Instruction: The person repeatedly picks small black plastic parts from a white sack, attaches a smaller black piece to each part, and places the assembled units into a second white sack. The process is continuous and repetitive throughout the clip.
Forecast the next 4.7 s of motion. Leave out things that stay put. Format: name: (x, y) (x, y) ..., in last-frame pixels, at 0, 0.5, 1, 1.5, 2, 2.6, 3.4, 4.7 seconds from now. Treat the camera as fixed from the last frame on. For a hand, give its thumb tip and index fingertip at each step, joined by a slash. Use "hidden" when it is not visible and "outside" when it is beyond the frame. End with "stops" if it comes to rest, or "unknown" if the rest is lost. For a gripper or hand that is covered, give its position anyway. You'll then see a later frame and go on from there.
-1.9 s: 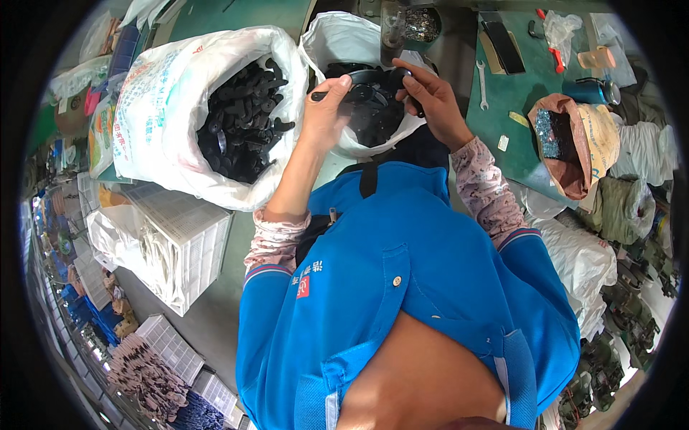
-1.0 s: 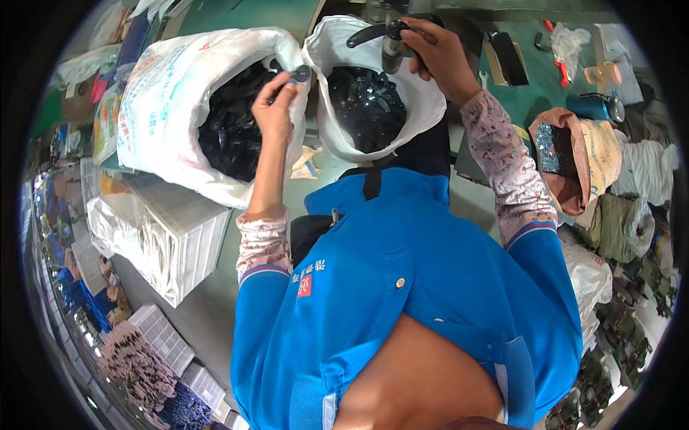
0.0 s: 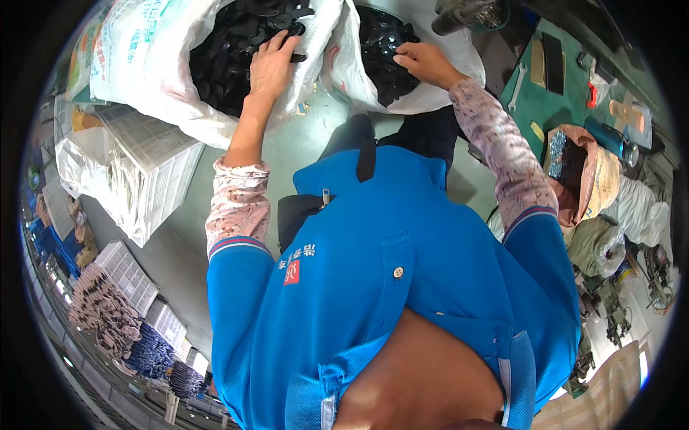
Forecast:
black plastic part with round head: hidden hidden hidden (427, 64) (424, 80) (448, 67) (456, 77) (482, 20)
handful of black plastic parts: hidden hidden hidden hidden (261, 23) (390, 40) (399, 47) (411, 40)
left hand: (284, 61)/(297, 37) (292, 64)/(303, 42) (293, 44)/(298, 32) (273, 53)/(283, 32) (273, 28)/(267, 13) (393, 35)/(396, 31) (403, 27)/(410, 47) (402, 36)/(410, 26)
right hand: (398, 57)/(401, 55) (402, 91)/(398, 91) (394, 77)/(389, 67) (422, 64)/(425, 54) (424, 77)/(424, 70) (457, 58)/(444, 50) (448, 73)/(448, 51) (478, 11)/(470, 2)

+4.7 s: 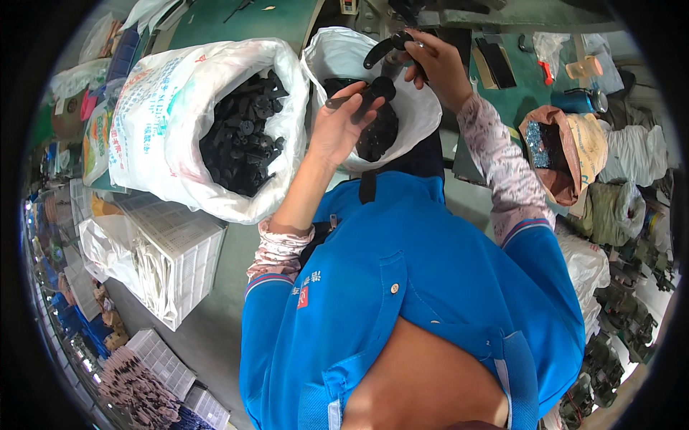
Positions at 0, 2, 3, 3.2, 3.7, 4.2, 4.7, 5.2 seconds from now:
black plastic part with round head: hidden hidden (423, 91) (417, 95) (396, 104) (369, 99) (415, 92) (413, 101)
handful of black plastic parts: hidden hidden hidden hidden (243, 114) (301, 102) (352, 96) (339, 94)
left hand: (357, 96)/(362, 85) (364, 91)/(370, 85) (243, 121)/(264, 90) (254, 123)/(260, 98) (249, 120)/(236, 103) (314, 110)/(321, 96) (372, 116)/(378, 99) (353, 104)/(362, 83)
right hand: (407, 50)/(401, 45) (409, 59)/(406, 50) (435, 75)/(432, 77) (428, 77)/(426, 80) (396, 91)/(391, 87) (365, 87)/(357, 82) (418, 79)/(408, 71) (408, 106)/(399, 97)

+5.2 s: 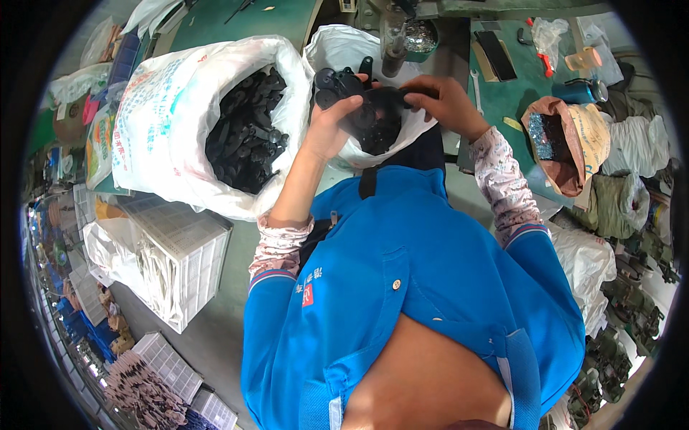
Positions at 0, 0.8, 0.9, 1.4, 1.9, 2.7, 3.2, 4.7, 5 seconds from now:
black plastic part with round head: (416, 95) (414, 51) (407, 46) hidden hidden hidden hidden hidden hidden
handful of black plastic parts: (342, 88) (344, 90) (343, 89) (347, 91) (355, 92) (350, 90) (376, 107) (361, 84) (376, 97)
black plastic part with round head: hidden hidden hidden hidden hidden hidden hidden (407, 80) (425, 102)
left hand: (357, 97)/(364, 77) (352, 92)/(356, 73) (349, 90)/(355, 74) (351, 86)/(357, 72) (372, 96)/(362, 77) (361, 89)/(354, 84) (392, 111)/(389, 103) (370, 86)/(373, 79) (376, 93)/(376, 85)
right hand: (411, 100)/(402, 91) (409, 48)/(401, 44) (405, 71)/(397, 67) (441, 93)/(438, 81) (385, 104)/(378, 102) (412, 35)/(404, 34) (399, 77)/(393, 80) (416, 76)/(415, 73) (425, 90)/(418, 79)

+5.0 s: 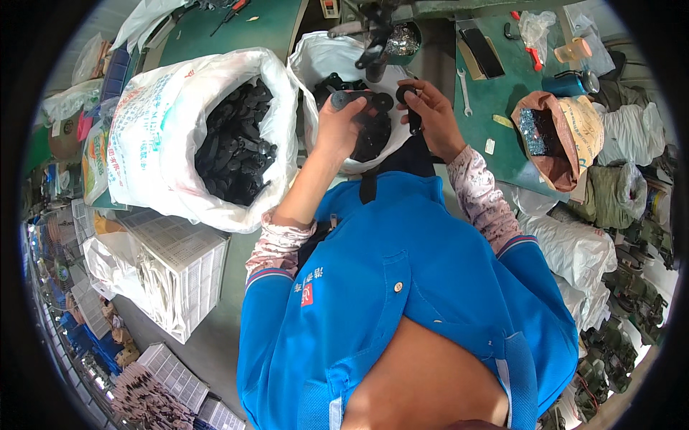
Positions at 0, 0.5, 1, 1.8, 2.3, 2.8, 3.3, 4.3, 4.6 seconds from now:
handful of black plastic parts: (361, 103) (351, 118) (365, 112) hidden hidden hidden hidden hidden hidden
black plastic part with round head: (410, 105) (407, 70) (385, 53) hidden hidden hidden hidden hidden hidden
black plastic part with round head: hidden hidden hidden (409, 114) (402, 119) (399, 118) (406, 122) (351, 116) (357, 116)
handful of black plastic parts: hidden hidden hidden hidden hidden hidden (259, 117) (302, 114) (315, 110)
left hand: (361, 99)/(360, 91) (355, 106)/(355, 99) (364, 103)/(368, 102) (266, 168)/(259, 124) (257, 158)/(260, 142) (249, 159)/(255, 143) (264, 141)/(268, 124) (302, 107)/(296, 86) (312, 102)/(306, 81)
right hand: (410, 94)/(402, 83) (403, 58)/(395, 44) (385, 67)/(379, 67) (408, 109)/(397, 108) (401, 114)/(389, 115) (398, 114)/(387, 115) (404, 118)/(393, 118) (359, 136)/(338, 122) (376, 127)/(362, 104)

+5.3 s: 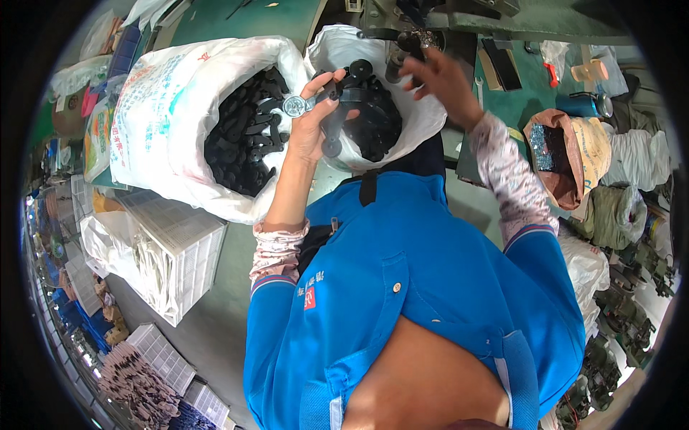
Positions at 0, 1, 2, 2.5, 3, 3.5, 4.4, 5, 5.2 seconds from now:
handful of black plastic parts: (339, 102) (353, 118) (343, 112) (345, 112) (373, 142) (371, 148) (376, 131) (362, 125) (359, 121)
left hand: (334, 101)/(332, 75) (337, 110)/(355, 82) (341, 101)/(353, 79) (368, 105)/(371, 97) (393, 145)/(398, 137) (396, 138)/(401, 131) (391, 110)/(395, 94) (365, 99)/(371, 89) (359, 97)/(366, 89)
right hand: (407, 69)/(402, 58) (415, 113)/(404, 84) (434, 57)/(428, 41) (409, 71)/(402, 67) (398, 100)/(385, 90) (430, 68)/(423, 51) (418, 97)/(411, 94) (433, 63)/(424, 49) (420, 39)/(412, 37)

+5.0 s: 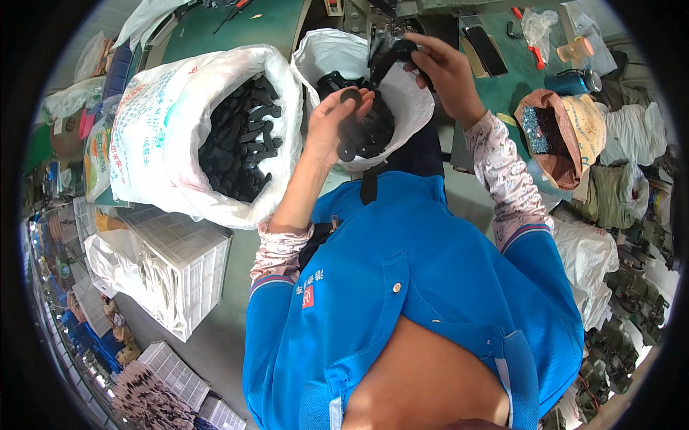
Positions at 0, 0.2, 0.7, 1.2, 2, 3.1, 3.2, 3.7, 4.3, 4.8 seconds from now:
large printed white sack of black parts: (206, 135) (206, 135) (206, 135) (206, 135) (206, 135) (206, 135) (206, 135) (195, 144) (203, 148) (203, 149)
handful of black plastic parts: (351, 124) (349, 120) (373, 121) (369, 138) hidden hidden hidden hidden hidden hidden
curved black plastic strip: hidden hidden hidden hidden (365, 36) (356, 47) (355, 48) (360, 48) hidden hidden
left hand: (351, 98)/(357, 88) (345, 97)/(352, 88) (373, 108)/(374, 81) (335, 92)/(329, 75) (263, 100)/(258, 92) (221, 123)/(218, 113) (223, 121)/(220, 112) (134, 115)/(134, 108) (197, 180)/(195, 151) (202, 175)/(193, 144)
right hand: (413, 55)/(403, 43) (397, 33)/(390, 33) (380, 94)/(371, 97) (372, 125)/(361, 131) (396, 29)/(393, 44) (391, 30)/(393, 48) (389, 32)/(382, 41) (408, 54)/(398, 47) (394, 67)/(395, 48) (364, 147)/(359, 133)

